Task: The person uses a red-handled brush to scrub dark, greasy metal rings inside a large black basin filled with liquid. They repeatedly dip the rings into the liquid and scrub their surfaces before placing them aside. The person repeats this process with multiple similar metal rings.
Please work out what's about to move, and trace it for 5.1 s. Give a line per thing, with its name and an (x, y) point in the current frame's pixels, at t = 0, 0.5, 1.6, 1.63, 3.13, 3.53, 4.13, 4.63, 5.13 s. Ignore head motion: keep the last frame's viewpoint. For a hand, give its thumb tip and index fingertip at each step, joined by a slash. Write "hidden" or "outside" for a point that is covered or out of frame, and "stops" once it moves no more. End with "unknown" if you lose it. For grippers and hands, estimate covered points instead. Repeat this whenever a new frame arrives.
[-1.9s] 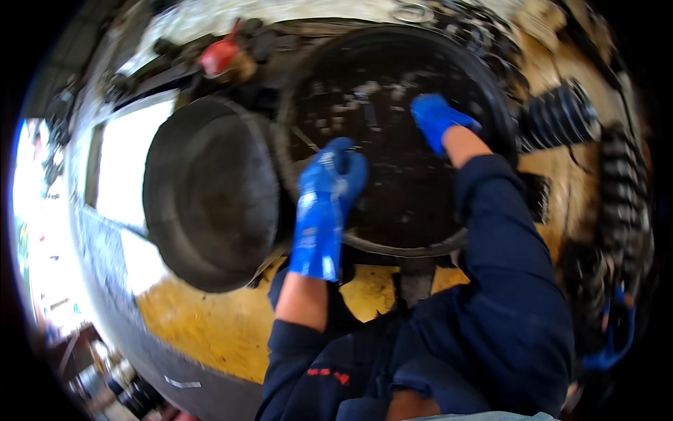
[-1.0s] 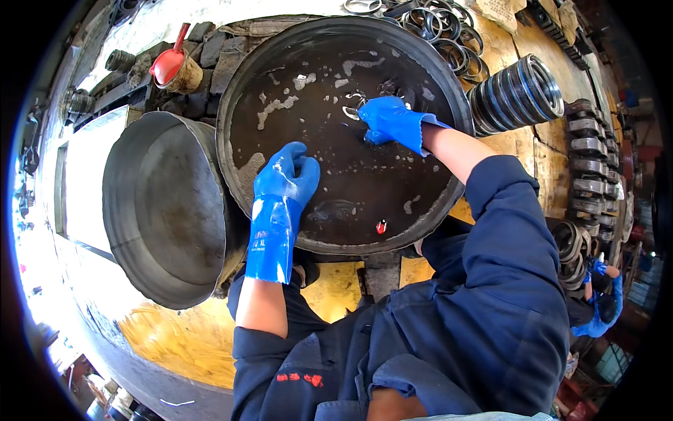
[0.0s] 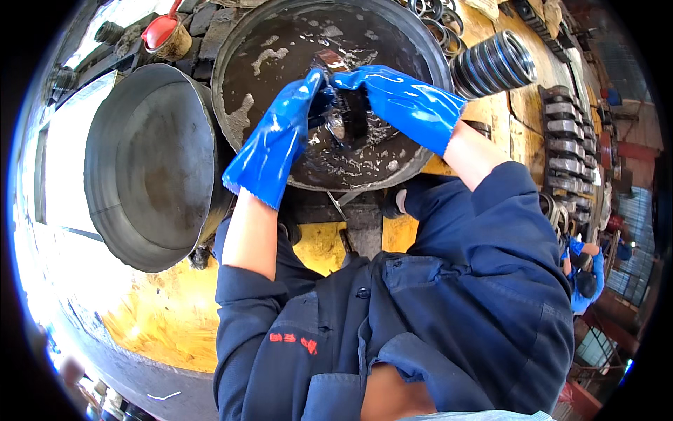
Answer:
curved dark metal half-ring: (332, 86) (331, 108) (287, 106) (279, 107) (274, 101) (270, 105) (276, 101) (266, 110) (264, 114)
brush with red-tipped handle: (370, 174) (370, 174) (393, 168) (388, 168) (367, 97) (355, 95) (367, 106) (327, 106) (321, 147)
left hand: (324, 83)/(328, 86) (335, 94)/(337, 100) (306, 116)/(299, 109) (304, 116)/(297, 109) (284, 133)/(272, 109) (288, 125)/(279, 106) (290, 122)/(279, 106) (252, 96)/(276, 96) (256, 108)/(261, 100)
right hand: (338, 95)/(331, 91) (341, 126)/(330, 119) (382, 156)/(380, 153) (384, 156)/(382, 153) (349, 93)/(342, 98) (342, 91)/(328, 93) (355, 99)/(347, 106) (307, 105)/(297, 106) (331, 155)/(333, 146)

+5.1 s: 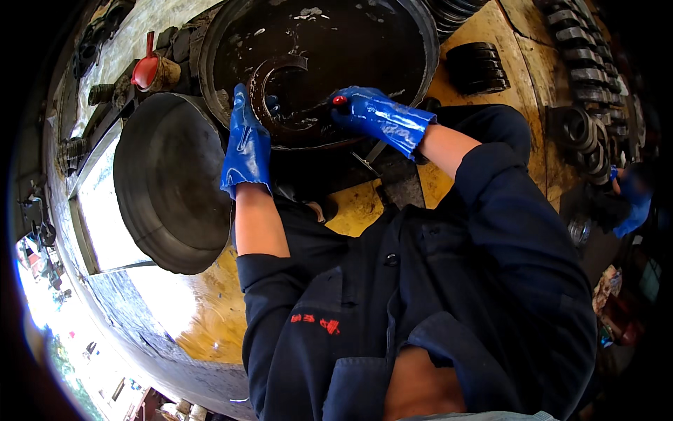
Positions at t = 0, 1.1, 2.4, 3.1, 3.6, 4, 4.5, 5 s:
curved dark metal half-ring: (258, 97) (261, 93) (264, 94) (266, 92) (265, 84) (266, 89) (263, 94) (279, 75)
brush with red-tipped handle: (321, 107) (316, 94) (307, 66) (307, 93) (307, 85) (333, 81) (303, 43) (349, 47)
left hand: (245, 94)/(252, 86) (254, 91)/(261, 85) (251, 85)/(264, 90) (256, 80)/(270, 83) (255, 82)/(266, 83) (252, 86)/(269, 81) (239, 89)/(265, 82) (297, 85)/(281, 75)
right hand: (334, 113)/(335, 105) (315, 104)/(312, 94) (302, 68)/(291, 64) (297, 92)/(290, 77) (304, 85)/(315, 79) (319, 95)/(309, 97) (304, 47)/(302, 56) (344, 44)/(339, 51)

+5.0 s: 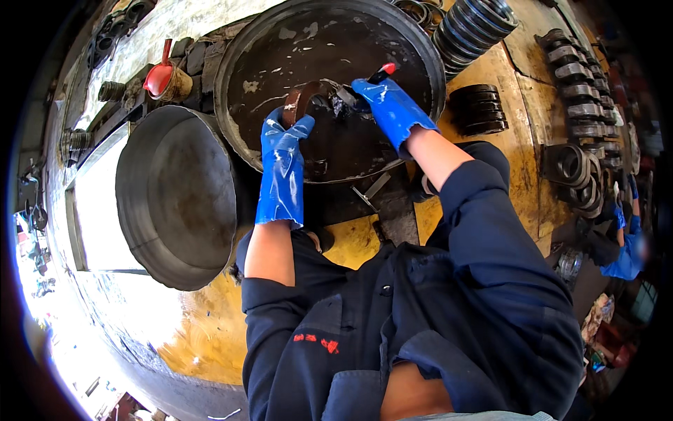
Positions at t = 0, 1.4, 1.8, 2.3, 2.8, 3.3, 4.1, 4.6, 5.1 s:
curved dark metal half-ring: (293, 106) (324, 94) (314, 106) (302, 121) (314, 104) (310, 106) (289, 128) (294, 98) (277, 98)
brush with red-tipped handle: (363, 86) (359, 72) (364, 74) (337, 97) (367, 51) (363, 61) (320, 85) (368, 60) (366, 77)
left hand: (310, 118)/(296, 106) (328, 118)/(305, 103) (343, 92)/(334, 94) (323, 118)/(324, 115) (322, 128)/(310, 110) (323, 130)/(306, 113) (305, 134)/(298, 119) (300, 123)/(289, 110) (284, 119)/(278, 109)
right hand: (359, 82)/(353, 89) (349, 79)/(341, 77) (354, 86)/(353, 89) (324, 97)/(317, 91) (348, 56)/(346, 67) (351, 65)/(351, 75) (316, 88)/(320, 99) (354, 62)/(345, 66) (351, 79)/(342, 80)

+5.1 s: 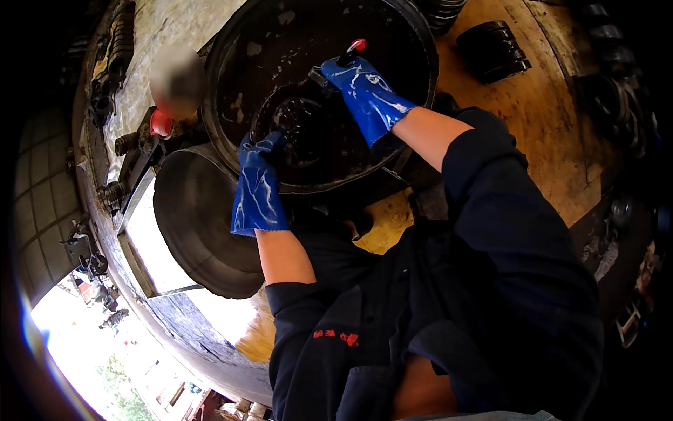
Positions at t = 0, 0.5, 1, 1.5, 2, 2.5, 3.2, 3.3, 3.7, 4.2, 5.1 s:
curved dark metal half-ring: (263, 114) (265, 114) (280, 103) (274, 110) (281, 113) (266, 129) (268, 126) (269, 125) (271, 127) (278, 123) (297, 110)
brush with red-tipped handle: (336, 65) (331, 70) (313, 125) (320, 123) (317, 117) (331, 95) (340, 86) (349, 87) (326, 81) (331, 59) (354, 52)
left hand: (276, 133)/(269, 123) (273, 130)/(269, 121) (271, 108)/(273, 104) (272, 109)/(272, 102) (271, 109)/(273, 103) (248, 121)/(267, 110) (224, 131)/(258, 116) (229, 130)/(266, 113) (236, 125)/(271, 113) (243, 118)/(274, 108) (311, 123)/(301, 103)
right hand: (318, 75)/(313, 77) (320, 73)/(318, 75) (309, 127)/(293, 117) (313, 137)/(321, 135) (302, 121)/(305, 124) (311, 107)/(311, 106) (331, 90)/(326, 95) (341, 88)/(335, 94) (304, 90)/(302, 95) (314, 71)/(307, 71) (348, 53)/(351, 60)

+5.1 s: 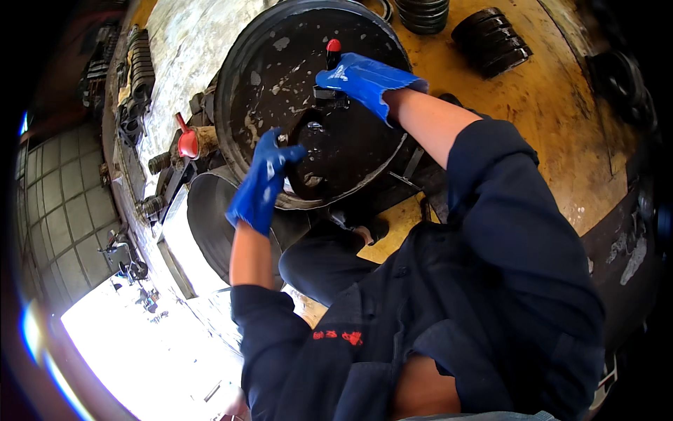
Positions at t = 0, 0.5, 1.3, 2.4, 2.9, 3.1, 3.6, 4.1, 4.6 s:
curved dark metal half-ring: (293, 135) (291, 158) (289, 144) (270, 139) (269, 138) (275, 132) (298, 120) (282, 158) (274, 168)
brush with red-tipped handle: (330, 76) (291, 126) (322, 78) (312, 86) (324, 92) (337, 91) (322, 76) (273, 127) (261, 130)
left hand: (306, 147)/(297, 127) (311, 167)/(298, 151) (308, 171)/(296, 152) (287, 165)/(273, 150) (284, 168)/(268, 154) (284, 154)/(268, 143) (296, 136)/(289, 124) (301, 158)/(295, 146) (289, 156)/(285, 146)
right hand: (323, 79)/(330, 83) (282, 137)/(294, 135) (320, 86)/(326, 89) (297, 96)/(299, 109) (313, 95)/(313, 101) (324, 92)/(327, 106) (312, 80)/(312, 93) (265, 128)/(282, 129) (251, 139)/(271, 136)

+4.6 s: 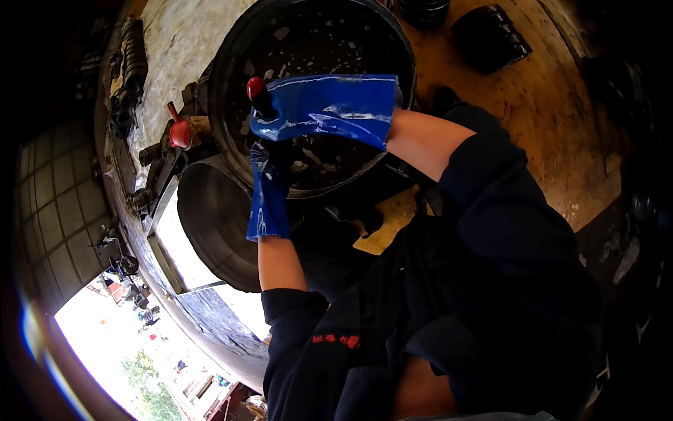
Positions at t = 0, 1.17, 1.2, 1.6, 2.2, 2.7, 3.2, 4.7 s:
curved dark metal half-ring: (273, 153) (275, 137) (274, 134) (279, 130) (288, 124) (288, 130) (272, 130) (278, 121)
brush with red-tipped handle: (264, 111) (276, 90) (280, 82) (339, 69) (304, 46) (314, 64) (303, 81) (326, 125)
left hand: (289, 141)/(285, 131) (289, 142)/(286, 129) (290, 144)/(286, 130) (297, 120)/(289, 104) (296, 149)/(291, 132) (300, 151)/(287, 136) (285, 148)/(277, 134) (294, 139)/(281, 121)
right hand: (254, 118)/(273, 118) (266, 96)/(280, 104) (271, 91)/(284, 101) (331, 87)/(336, 87) (291, 49)/(302, 64) (302, 72)/(313, 80) (295, 87)/(294, 90) (327, 126)/(307, 121)

